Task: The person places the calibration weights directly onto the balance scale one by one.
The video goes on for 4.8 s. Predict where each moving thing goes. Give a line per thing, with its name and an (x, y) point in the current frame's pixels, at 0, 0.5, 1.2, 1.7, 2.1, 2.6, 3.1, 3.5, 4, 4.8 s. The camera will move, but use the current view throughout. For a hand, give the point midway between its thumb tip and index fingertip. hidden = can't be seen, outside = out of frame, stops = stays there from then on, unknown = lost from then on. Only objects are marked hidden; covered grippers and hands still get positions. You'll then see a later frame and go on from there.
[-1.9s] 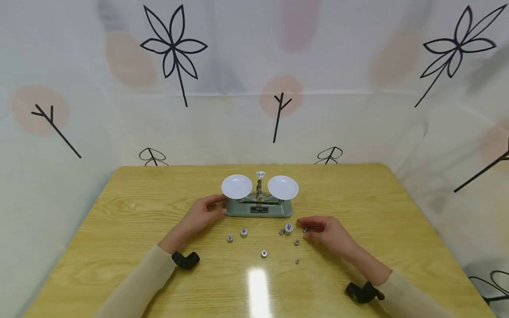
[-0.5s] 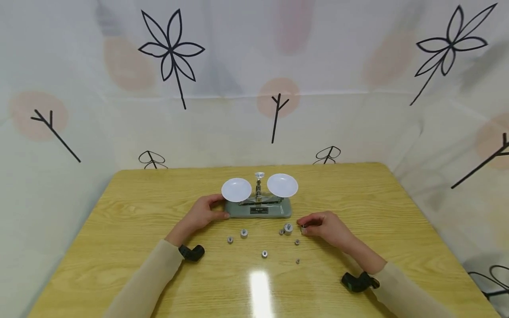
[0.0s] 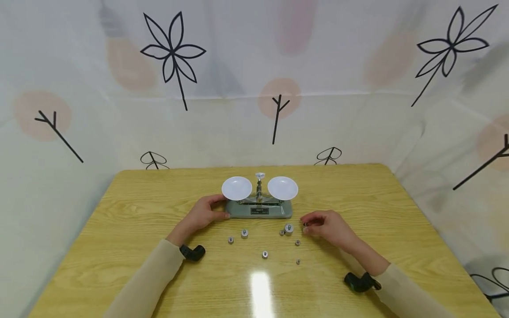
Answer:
small silver calibration weight: (305, 228) (307, 221) (308, 206) (304, 192) (296, 182) (286, 180) (278, 183) stops
right hand: (310, 227) (313, 221) (313, 207) (309, 193) (301, 183) (291, 181) (282, 185) (282, 188) (283, 189) (290, 185)

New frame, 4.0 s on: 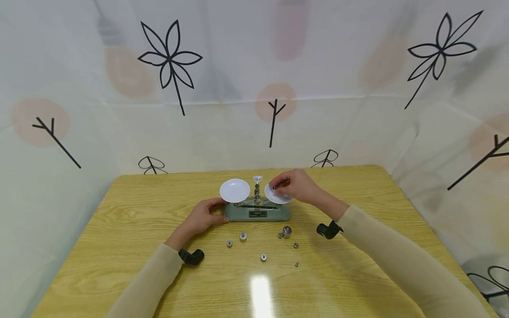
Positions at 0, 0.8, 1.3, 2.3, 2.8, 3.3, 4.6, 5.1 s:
right hand: (280, 191) (287, 187) (299, 198) (301, 235) (304, 242) (301, 245) stops

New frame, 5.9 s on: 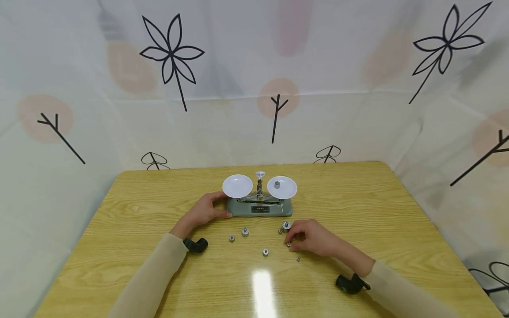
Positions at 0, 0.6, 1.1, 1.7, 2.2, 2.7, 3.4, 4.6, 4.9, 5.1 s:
small silver calibration weight: (289, 245) (292, 242) (295, 238) (301, 225) (304, 213) (302, 202) (295, 192) (284, 184) stops
right hand: (294, 248) (298, 245) (300, 241) (308, 228) (310, 216) (308, 204) (302, 194) (292, 187) stops

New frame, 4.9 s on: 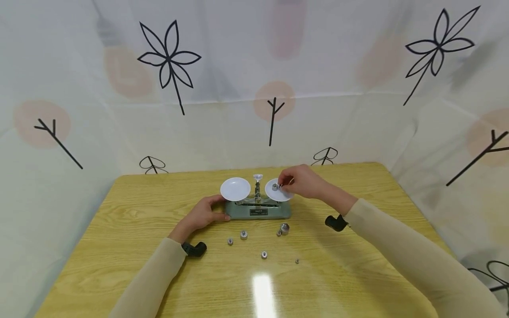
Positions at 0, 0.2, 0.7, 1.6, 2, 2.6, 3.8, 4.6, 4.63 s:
right hand: (288, 188) (287, 189) (287, 188) (293, 190) (296, 196) (297, 206) (290, 228) stops

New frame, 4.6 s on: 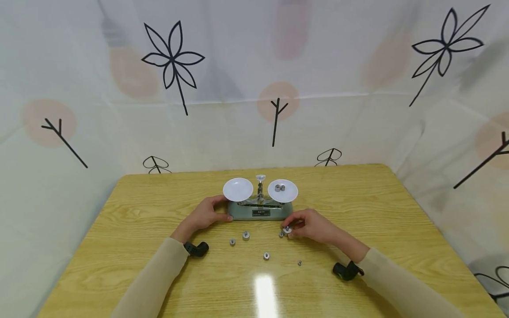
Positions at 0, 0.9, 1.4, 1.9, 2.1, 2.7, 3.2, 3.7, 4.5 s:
large silver calibration weight: (287, 231) (289, 228) (295, 222) (295, 216) (295, 214) (291, 201) (287, 192) (282, 191) (280, 191)
right hand: (293, 233) (295, 232) (299, 225) (301, 220) (300, 217) (297, 204) (293, 194) (287, 193) (287, 191)

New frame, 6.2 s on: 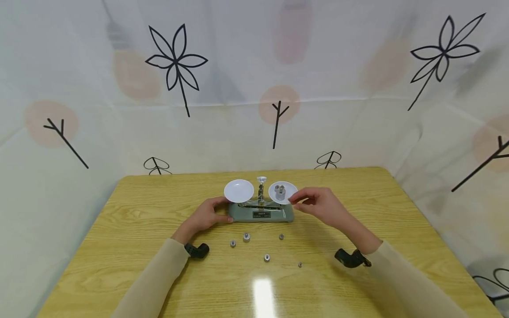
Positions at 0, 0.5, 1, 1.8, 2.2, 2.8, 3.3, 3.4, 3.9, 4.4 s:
tiny silver calibration weight: (281, 237) (281, 237) (281, 237) (282, 237) (283, 239) (282, 238) (283, 233) (285, 230) (291, 224) (295, 213)
right hand: (299, 205) (295, 217) (291, 227) (288, 239) (288, 243) (288, 240) (290, 235) (291, 233) (297, 225) (301, 214)

